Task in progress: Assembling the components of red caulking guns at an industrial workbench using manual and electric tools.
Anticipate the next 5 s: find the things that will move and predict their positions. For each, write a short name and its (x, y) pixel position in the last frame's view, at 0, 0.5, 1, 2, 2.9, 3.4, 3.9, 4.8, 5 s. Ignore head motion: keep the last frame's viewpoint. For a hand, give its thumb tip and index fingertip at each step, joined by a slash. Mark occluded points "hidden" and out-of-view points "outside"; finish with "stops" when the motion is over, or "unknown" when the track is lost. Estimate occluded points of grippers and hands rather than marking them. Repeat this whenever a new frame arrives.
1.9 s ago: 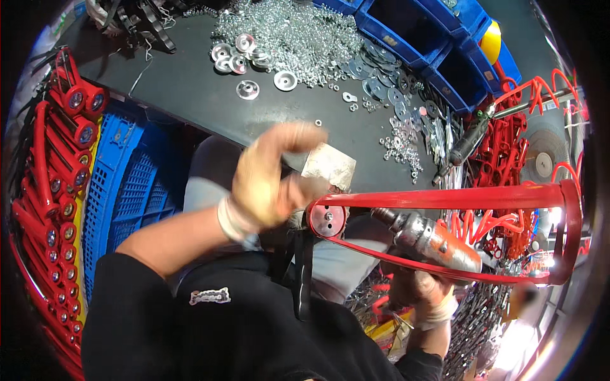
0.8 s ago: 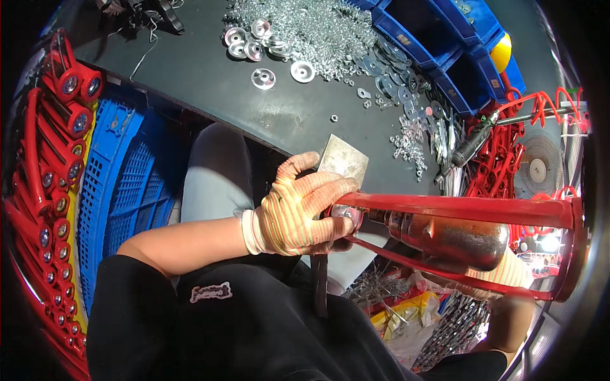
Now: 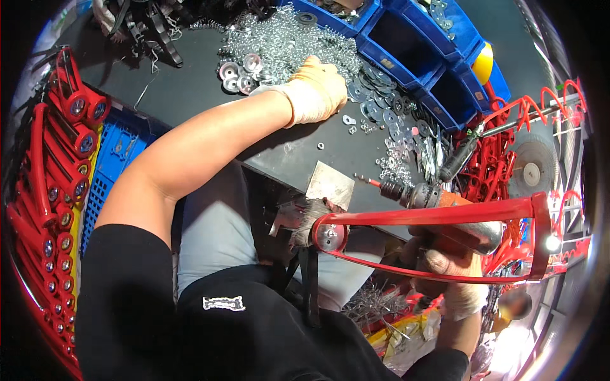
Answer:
red caulking gun: (434, 243) (434, 243) (436, 243) (376, 162) (360, 117) (363, 149) (469, 337) (371, 251) (372, 249)
orange pistol-grip air driver: (457, 223) (460, 243) (444, 270) (469, 225) (462, 223) stops
black straight air screwdriver: (459, 157) (459, 157) (459, 157) (459, 157) (459, 157) (459, 157) (459, 164) (470, 190) (503, 228)
shiny plunger disc: hidden hidden hidden hidden (261, 65) (325, 25) (364, 134) (385, 252) (388, 250)
left hand: (332, 110)/(335, 103) (376, 142)/(385, 143) (339, 268)/(367, 200) (317, 301)/(362, 266) (300, 79)/(298, 80) (320, 20)/(322, 18) (424, 357)/(449, 198) (366, 270)/(380, 235) (366, 267)/(382, 231)
right hand: (469, 276)/(454, 239) (436, 261)/(417, 234) (430, 298)/(421, 268) (468, 245)/(472, 227) (379, 265)/(364, 263) (379, 272)/(367, 280) (438, 195)/(456, 190) (452, 183)/(450, 175) (518, 249)/(497, 183)

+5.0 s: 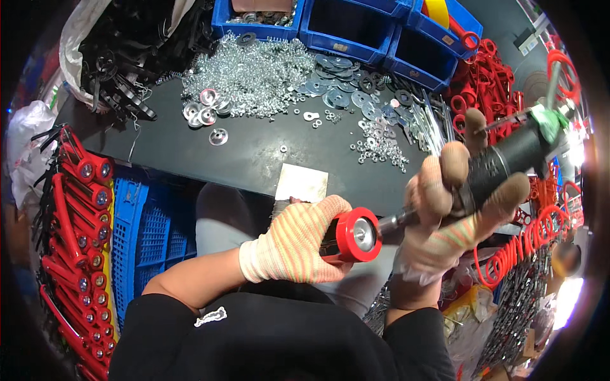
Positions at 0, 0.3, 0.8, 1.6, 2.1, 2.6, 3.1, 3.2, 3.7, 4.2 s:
red caulking gun: (347, 237) (352, 234) (55, 274) hidden hidden hidden hidden hidden hidden hidden
black straight air screwdriver: (496, 167) (490, 185) (454, 120) (461, 129) stops
black caulking gun handle: hidden hidden hidden (123, 91) (291, 99) (256, 115) (287, 107) (287, 111) (291, 129) (290, 146)
flat metal release plate: hidden hidden hidden hidden hidden (369, 100) (321, 137) (320, 144) (308, 146) (313, 117)
left hand: (345, 258)/(348, 216) (342, 264)/(351, 218) (70, 286)/(70, 268) (131, 107)/(118, 80) (291, 128)/(295, 105) (280, 147)/(276, 127) (291, 127)/(293, 113) (297, 130)/(300, 116) (312, 175)/(302, 139) (315, 142)/(313, 115)
right hand: (519, 187)/(459, 113) (505, 214)/(447, 145) (453, 152)/(471, 129) (382, 123)/(378, 108) (311, 124)/(310, 115) (374, 116)/(362, 100) (320, 134)/(323, 103) (325, 145)/(317, 111) (373, 133)/(376, 113) (414, 168)/(415, 153)

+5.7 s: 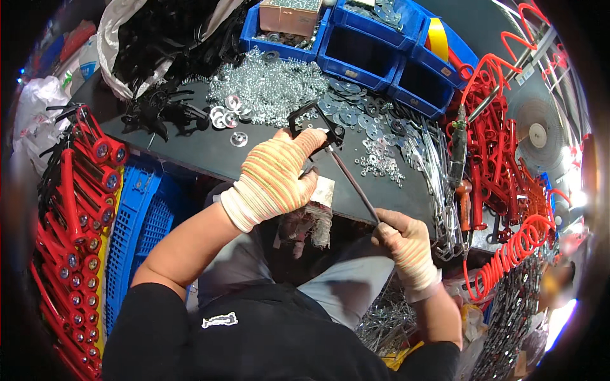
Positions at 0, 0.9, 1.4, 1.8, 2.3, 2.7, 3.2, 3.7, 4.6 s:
black caulking gun handle: (313, 129) (231, 226) (335, 282) (318, 302) (293, 265) (303, 235) (303, 235) (303, 235) (307, 239)
steel plunger rod: (355, 186) (337, 261) hidden hidden hidden hidden hidden hidden hidden
dark round washer: hidden hidden hidden hidden hidden hidden hidden (374, 199) (315, 229)
left hand: (309, 169)/(316, 131) (210, 283)/(291, 235) (336, 275)/(367, 241) (341, 286)/(329, 298) (296, 252)/(298, 267) (307, 98)/(313, 93) (311, 92)/(316, 85) (312, 230)/(331, 214) (317, 249)/(329, 205)
right hand: (382, 228)/(377, 213) (357, 134)/(351, 123) (361, 265)/(368, 257) (319, 296)/(338, 251) (291, 309)/(298, 286) (298, 326)/(282, 304) (405, 116)/(411, 120) (383, 188)/(377, 186) (481, 214)/(486, 216)

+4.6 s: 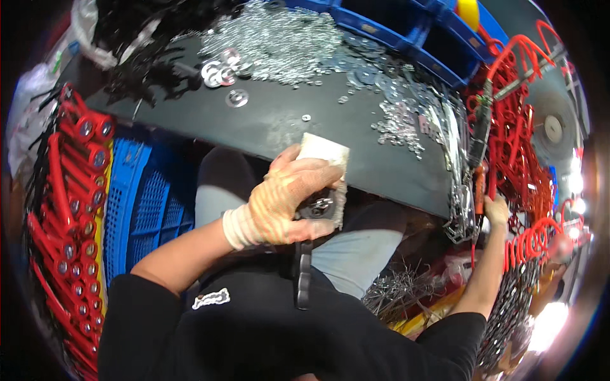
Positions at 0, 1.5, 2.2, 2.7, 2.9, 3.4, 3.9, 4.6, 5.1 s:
red caulking gun frame: hidden hidden hidden hidden hidden hidden (128, 96) (319, 36) (459, 79)
dark round washer: hidden hidden hidden (385, 149) (378, 152) (369, 123) (355, 130) (317, 206) hidden
left hand: (324, 228)/(338, 178) (333, 230)/(338, 193) (212, 216)/(208, 211) (243, 210)/(240, 208) (244, 213)/(243, 211) (232, 210)/(226, 212) (116, 189)/(180, 174) (234, 14)/(329, 59) (363, 101)/(389, 105)
right hand: (490, 192)/(495, 194) (262, 93)/(245, 81) (397, 107)/(392, 109) (387, 128)/(402, 121) (382, 124)/(400, 116) (365, 122)/(388, 112) (375, 129)/(367, 131) (308, 227)/(310, 187) (361, 224)/(369, 169)

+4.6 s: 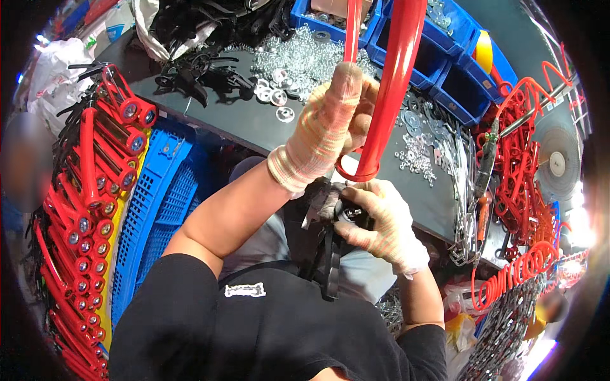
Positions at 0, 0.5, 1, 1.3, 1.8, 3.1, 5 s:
orange pistol-grip air driver: (482, 213) (482, 213) hidden hidden hidden (493, 217) (471, 252)
black caulking gun handle: (343, 227) (343, 227) (337, 248) (336, 245) (329, 252) (342, 248) (342, 248)
red caulking gun frame: (376, 76) (474, 120) (451, 219) (450, 212) (445, 204) (463, 217) (463, 217)
round steel plate with holes: hidden hidden (409, 116) (412, 119) (354, 206) stops
left hand: (345, 55)/(384, 97) (412, 130)/(422, 136) (363, 233)/(371, 196) (358, 233)/(369, 194) (357, 236)/(363, 194) (319, 122)/(320, 119) (364, 212)/(373, 187)
right hand: (342, 230)/(349, 196) (397, 219)/(404, 182) (410, 123)/(416, 122) (412, 116)/(421, 114) (382, 197)/(380, 199) (482, 230)/(469, 220) (552, 244)/(539, 238)

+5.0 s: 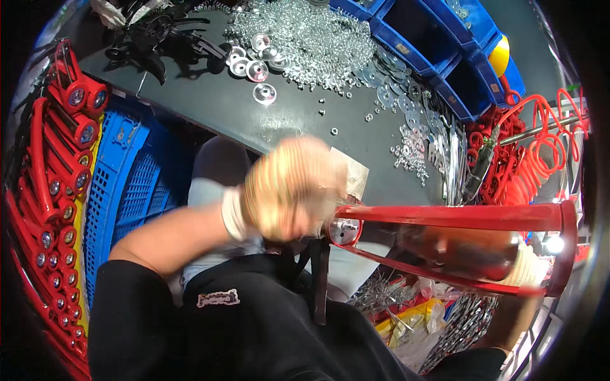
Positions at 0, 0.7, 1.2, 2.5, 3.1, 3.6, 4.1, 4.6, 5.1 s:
orange pistol-grip air driver: (457, 248) (440, 225) (429, 245) (422, 234) (475, 209) (476, 217) stops
black caulking gun handle: (322, 255) (322, 255) (322, 255) (307, 259) (265, 244) (199, 216) (357, 230) (326, 219) (342, 262)
red caulking gun frame: (457, 246) (457, 246) (457, 246) (437, 212) (445, 207) (18, 223) (330, 69) (272, 93) (229, 133)
steel plunger rod: hidden hidden hidden hidden hidden (286, 254) (341, 105) (276, 126) (291, 170)
shiny plunger disc: hidden hidden hidden hidden hidden hidden (251, 91) (236, 34) (143, 4)
round steel plate with holes: (344, 230) (344, 230) (344, 230) (311, 217) (312, 217) (333, 208) (355, 198) (360, 228) (367, 287)
small screw: hidden (340, 136) (350, 149) (322, 224) hidden hidden hidden hidden hidden
left hand: (326, 222)/(339, 195) (327, 113)/(340, 131) (348, 122)/(345, 144) (332, 237)/(338, 185) (328, 231)/(341, 191) (138, 205)/(152, 108) (256, 89)/(257, 80) (235, 23)/(235, 24) (93, 52)/outside
right hand: (543, 255)/(530, 244) (407, 235)/(397, 202) (396, 245)/(388, 224) (382, 285)/(392, 258) (462, 253)/(448, 213) (350, 289)/(350, 260) (355, 262)/(345, 247) (338, 260)/(334, 252) (391, 241)/(379, 238)

